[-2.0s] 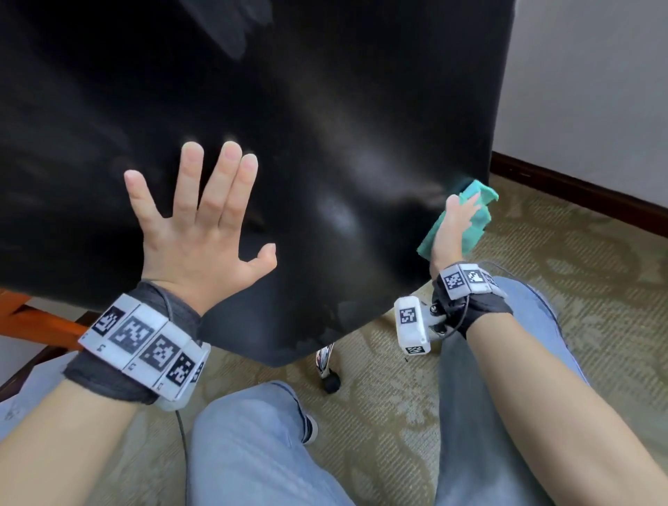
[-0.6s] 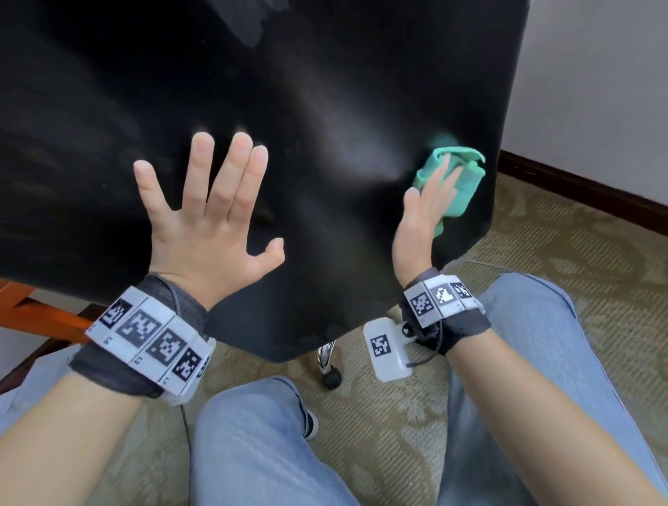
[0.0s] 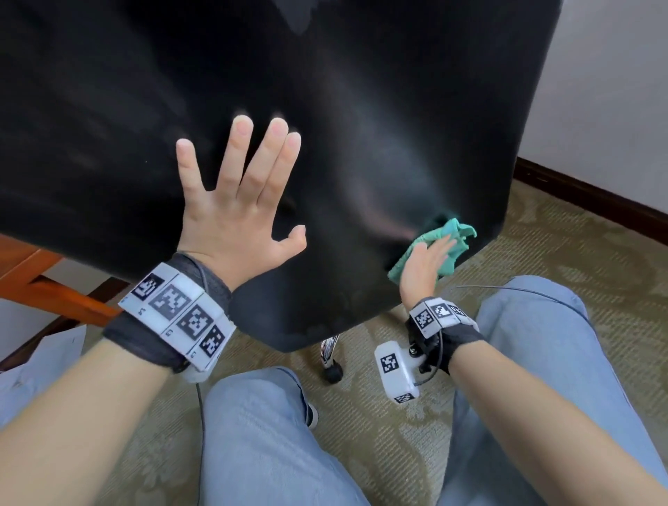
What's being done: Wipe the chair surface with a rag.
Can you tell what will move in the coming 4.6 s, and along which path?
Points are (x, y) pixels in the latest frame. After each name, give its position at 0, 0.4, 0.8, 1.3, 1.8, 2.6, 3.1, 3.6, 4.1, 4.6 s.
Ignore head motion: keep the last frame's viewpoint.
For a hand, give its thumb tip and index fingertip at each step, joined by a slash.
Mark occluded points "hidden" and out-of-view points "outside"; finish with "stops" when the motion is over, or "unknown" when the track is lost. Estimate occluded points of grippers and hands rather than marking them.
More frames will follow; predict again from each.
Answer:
green rag: (436, 248) (394, 232) (385, 214) (468, 132) (407, 231) (383, 293) (403, 285) (441, 257) (435, 267) (405, 292)
black office chair: (292, 125) (284, 125) (275, 119) (270, 111) (269, 98) (256, 124) (275, 111) (322, 106) (317, 108) (316, 113)
left hand: (299, 218)/(291, 135) (303, 225)/(293, 138) (281, 218)/(298, 142) (286, 216)/(295, 130) (294, 219)/(299, 138) (309, 218)/(305, 135) (336, 207)/(335, 115) (353, 190)/(349, 100) (348, 201)/(345, 105) (358, 201)/(347, 103)
right hand: (423, 248)/(444, 236) (351, 248)/(380, 208) (342, 233)/(367, 187) (422, 147)/(465, 106) (390, 241)/(418, 204) (368, 294)/(397, 277) (386, 285)/(417, 271) (433, 254)/(454, 246) (433, 264)/(452, 256) (398, 287)/(419, 282)

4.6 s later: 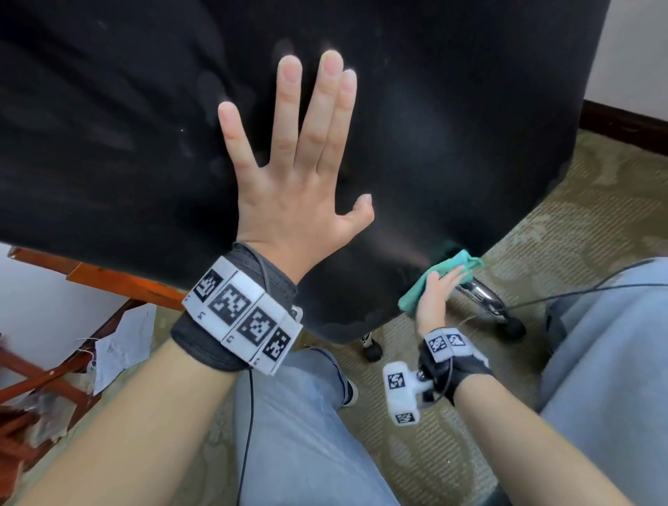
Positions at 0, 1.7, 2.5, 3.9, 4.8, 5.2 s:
green rag: (440, 276) (401, 303) (372, 307) (423, 263) (389, 318) (376, 245)
black office chair: (308, 89) (302, 105) (284, 122) (334, 122) (337, 115) (290, 99)
left hand: (369, 188)/(339, 72) (299, 257)/(337, 225) (253, 289)/(281, 259) (328, 306)/(362, 245) (339, 280)/(370, 232) (252, 210)/(271, 122)
right hand: (433, 272)/(458, 265) (402, 295)/(427, 294) (367, 300)/(402, 289) (412, 252)/(440, 231) (393, 299)/(417, 291) (374, 225)/(412, 199)

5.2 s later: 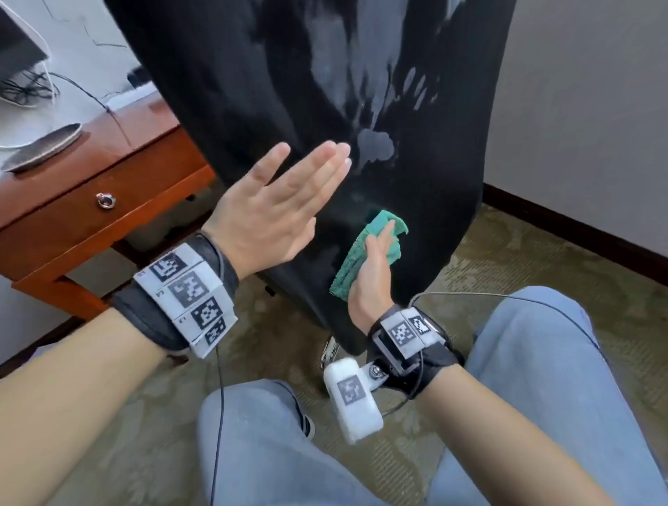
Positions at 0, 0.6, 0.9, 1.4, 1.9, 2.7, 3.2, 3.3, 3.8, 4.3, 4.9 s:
green rag: (366, 251) (420, 117) (413, 83) (351, 190) (328, 203) (451, 44) outside (445, 9) outside (244, 179) outside
black office chair: (350, 136) (342, 111) (343, 112) (344, 115) (338, 117) (316, 111) (296, 114) (295, 114) (295, 114) (298, 126) (300, 130)
left hand: (305, 200)/(339, 145) (304, 173)/(307, 84) unknown
right hand: (368, 234)/(392, 222) (397, 118)/(429, 81) (382, 93)/(414, 47) (315, 228)/(341, 171) (333, 237)/(318, 180) (418, 54)/(453, 18) outside (396, 19)/outside outside (272, 210)/(218, 192) (300, 73)/outside

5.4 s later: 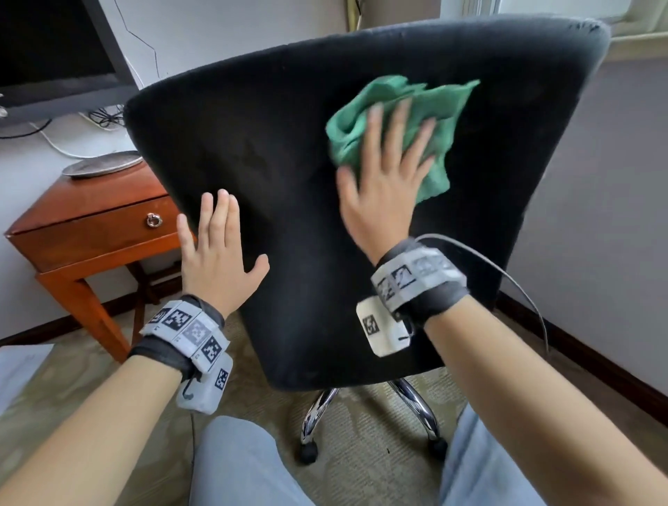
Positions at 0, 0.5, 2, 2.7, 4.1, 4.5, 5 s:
green rag: (399, 136) (519, 147) (343, 319) (32, 318) (41, 107) (51, 127) (75, 125)
black office chair: (360, 198) (358, 198) (336, 219) (336, 219) (336, 219) (336, 219) hidden
left hand: (255, 256)/(224, 199) (250, 257)/(226, 196) (332, 287)/(335, 291) (2, 279)/(9, 274) (18, 103)/(57, 116) (47, 129)/(47, 133) (53, 123)/(79, 121)
right hand: (344, 168)/(374, 109) (477, 161)/(526, 127) (331, 321)/(339, 262) (79, 305)/(93, 280) (22, 84)/(7, 67) (44, 107)/(29, 89) (80, 113)/(68, 100)

